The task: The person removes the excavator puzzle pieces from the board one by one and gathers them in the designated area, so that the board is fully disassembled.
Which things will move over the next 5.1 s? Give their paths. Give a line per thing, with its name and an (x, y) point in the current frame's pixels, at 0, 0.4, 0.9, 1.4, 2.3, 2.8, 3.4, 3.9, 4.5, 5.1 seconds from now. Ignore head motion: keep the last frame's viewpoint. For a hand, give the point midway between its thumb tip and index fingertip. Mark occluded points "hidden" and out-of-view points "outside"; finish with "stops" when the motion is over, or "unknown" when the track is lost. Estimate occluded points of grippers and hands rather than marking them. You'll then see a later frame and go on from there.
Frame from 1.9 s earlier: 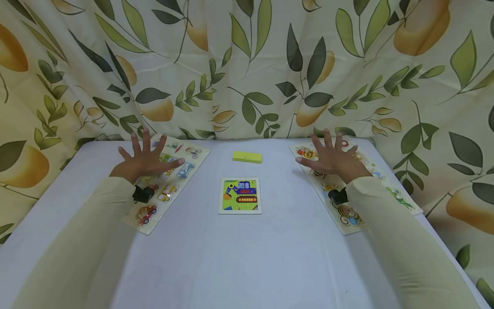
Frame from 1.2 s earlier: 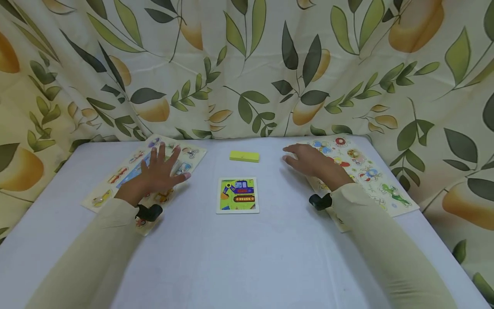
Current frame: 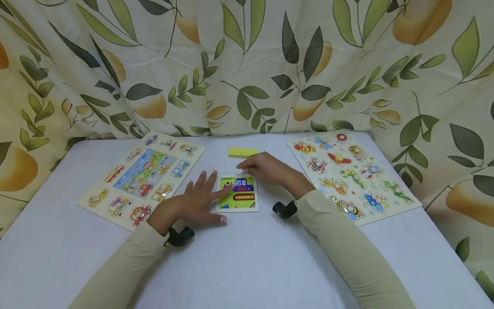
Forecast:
right hand: (250, 170) (241, 171) (236, 175) (234, 179) (232, 177) (235, 181) (238, 181) (236, 179) stops

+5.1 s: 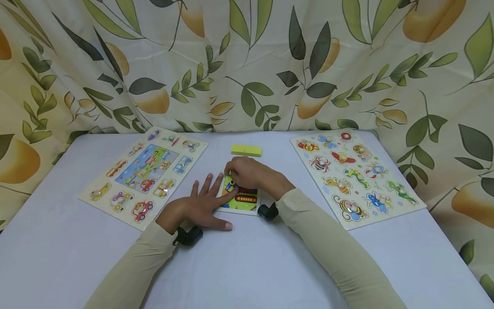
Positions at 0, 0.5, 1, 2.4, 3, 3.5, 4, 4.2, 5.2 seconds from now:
green jigsaw corner piece with excavator arm: (230, 183) (231, 181) (239, 175) (265, 179) stops
right hand: (238, 174) (237, 174) (246, 167) (272, 173) (272, 175) (272, 173) (262, 168) (258, 169) (238, 178)

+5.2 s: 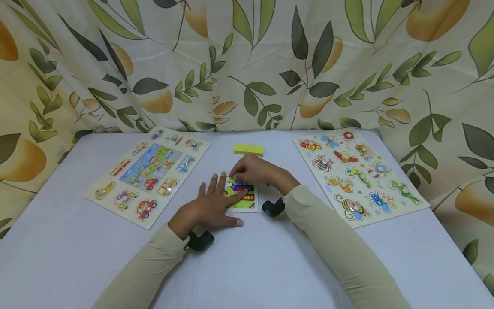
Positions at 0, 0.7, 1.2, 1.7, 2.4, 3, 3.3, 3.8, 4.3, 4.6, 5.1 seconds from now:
jigsaw edge piece with blue cab window: (239, 182) (238, 183) (238, 182) (238, 182) (239, 181) (241, 178) (244, 177) (258, 175) (273, 176) (279, 176) (283, 179)
right hand: (241, 177) (240, 179) (241, 178) (241, 177) (242, 174) (245, 171) (251, 170) (263, 168) (278, 169) (284, 169) (288, 172)

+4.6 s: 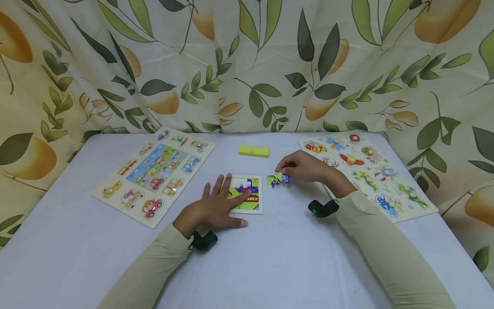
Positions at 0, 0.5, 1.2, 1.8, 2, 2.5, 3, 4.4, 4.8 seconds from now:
right hand: (288, 171) (293, 174) (293, 174) (291, 172) (288, 172) (282, 171) (270, 174) (257, 179) (258, 181)

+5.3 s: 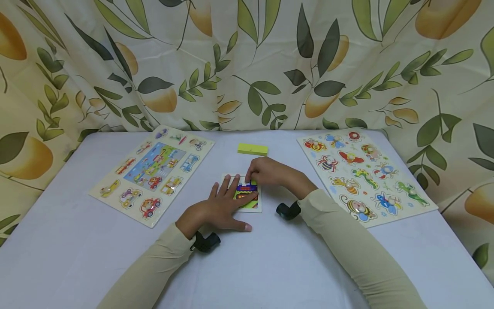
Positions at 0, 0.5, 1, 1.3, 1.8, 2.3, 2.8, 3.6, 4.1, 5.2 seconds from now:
green jigsaw corner piece with cab rear: (253, 183) (253, 183) (252, 183) (252, 182) (252, 181) (252, 181) (253, 180) (264, 176) (274, 176) (302, 177)
right hand: (258, 178) (258, 179) (258, 180) (258, 179) (258, 176) (257, 177) (256, 176) (269, 171) (281, 171) (308, 172)

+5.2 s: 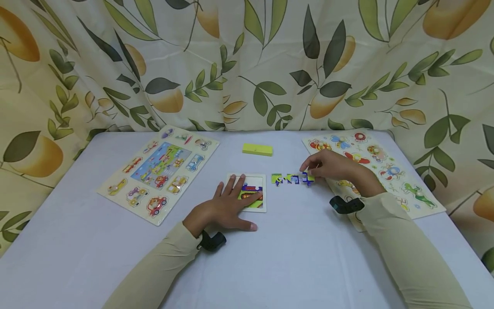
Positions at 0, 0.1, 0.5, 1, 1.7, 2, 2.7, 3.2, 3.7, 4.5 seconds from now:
right hand: (313, 173) (313, 173) (313, 175) (313, 176) (305, 168) (297, 166) (270, 169) (258, 172) (250, 178) (243, 182)

